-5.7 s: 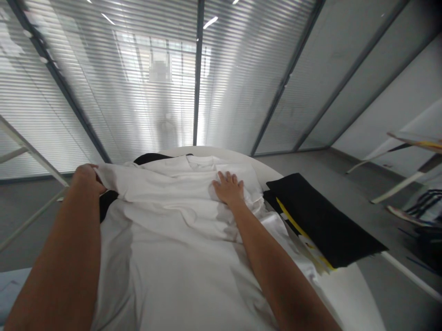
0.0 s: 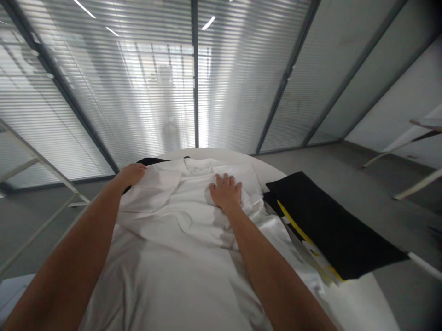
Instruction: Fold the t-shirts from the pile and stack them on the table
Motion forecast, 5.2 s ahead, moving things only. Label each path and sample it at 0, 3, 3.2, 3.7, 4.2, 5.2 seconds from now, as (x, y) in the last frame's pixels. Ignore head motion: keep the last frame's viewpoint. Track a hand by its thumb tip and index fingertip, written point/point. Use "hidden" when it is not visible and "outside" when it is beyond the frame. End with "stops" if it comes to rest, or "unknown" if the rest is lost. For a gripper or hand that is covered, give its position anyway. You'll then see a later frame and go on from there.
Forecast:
left hand: (145, 171)/(145, 170) (136, 166)/(135, 164) (136, 164)/(135, 163) (166, 175)/(162, 175) (172, 169)/(172, 172) (179, 180)/(179, 171)

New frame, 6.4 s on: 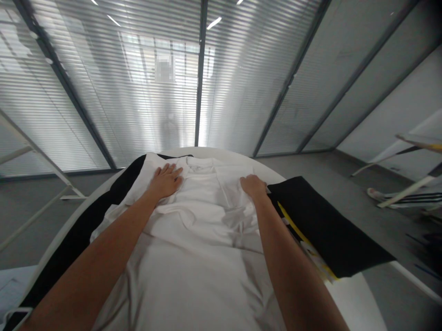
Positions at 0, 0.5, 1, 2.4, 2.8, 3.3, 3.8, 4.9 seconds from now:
white t-shirt: (193, 239) (195, 239) (195, 239) (185, 243) (185, 243) (185, 243) (174, 248) (164, 250)
right hand: (243, 179)/(245, 180) (247, 168)/(245, 169) (245, 173)/(241, 177) (202, 198)/(187, 186) (207, 195)/(205, 190) (207, 202)/(209, 195) (188, 206)/(188, 202) (143, 216)/(135, 212)

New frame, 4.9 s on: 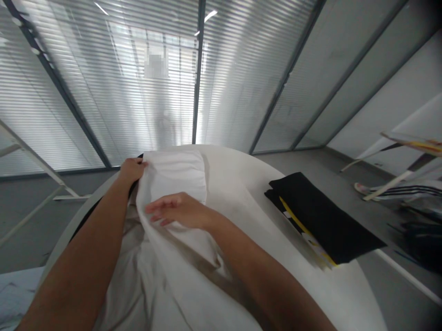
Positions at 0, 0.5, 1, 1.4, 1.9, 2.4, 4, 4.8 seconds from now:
white t-shirt: (173, 246) (174, 241) (180, 241) (191, 239) (191, 238) (196, 235) (202, 229) (203, 246)
left hand: (149, 164)/(146, 164) (155, 170)/(150, 170) (169, 160)/(168, 159) (183, 162)/(182, 162) (190, 184)/(188, 178) (199, 180)/(196, 169) (200, 161)/(197, 154) (189, 205)/(174, 209)
right hand: (154, 214)/(145, 210) (203, 189)/(202, 178) (218, 187)/(211, 177) (234, 177)/(230, 172) (235, 177)/(241, 181) (241, 176)/(244, 177) (245, 187)/(238, 176) unknown

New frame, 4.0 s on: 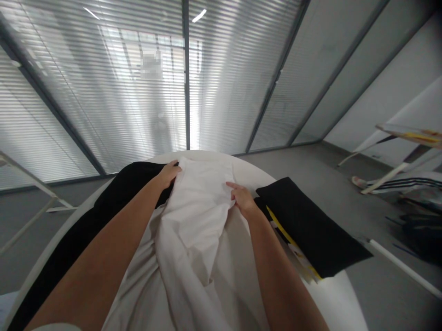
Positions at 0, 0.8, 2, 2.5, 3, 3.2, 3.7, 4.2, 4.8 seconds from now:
white t-shirt: (188, 243) (183, 266) (213, 265) (210, 269) (212, 264) (215, 256) (214, 268) (222, 286) (221, 289)
left hand: (185, 171)/(183, 163) (169, 223)/(153, 228) (181, 231)/(179, 228) (185, 242)/(179, 223) (197, 272)/(203, 251) (200, 266)/(205, 245) (178, 256)/(185, 247) (208, 275)/(212, 256) (214, 287)/(219, 263)

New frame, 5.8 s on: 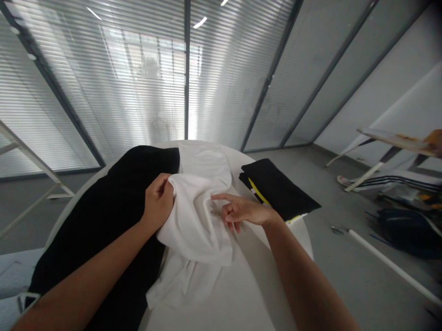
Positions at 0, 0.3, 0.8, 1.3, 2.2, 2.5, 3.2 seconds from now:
white t-shirt: (198, 221) (196, 222) (199, 222) (205, 229) (206, 237) (205, 236) (206, 243)
left hand: (171, 181)/(177, 184) (177, 182)/(180, 187) (182, 201)/(192, 183) (190, 212)/(199, 210) (186, 222)/(186, 229) (190, 205)/(194, 196) (191, 218)/(186, 227)
right hand: (228, 220)/(212, 200) (213, 214)/(212, 207) (230, 215)/(220, 205) (228, 200)/(226, 200) (225, 221)/(219, 217) (227, 196)/(226, 192) (234, 205)/(231, 210)

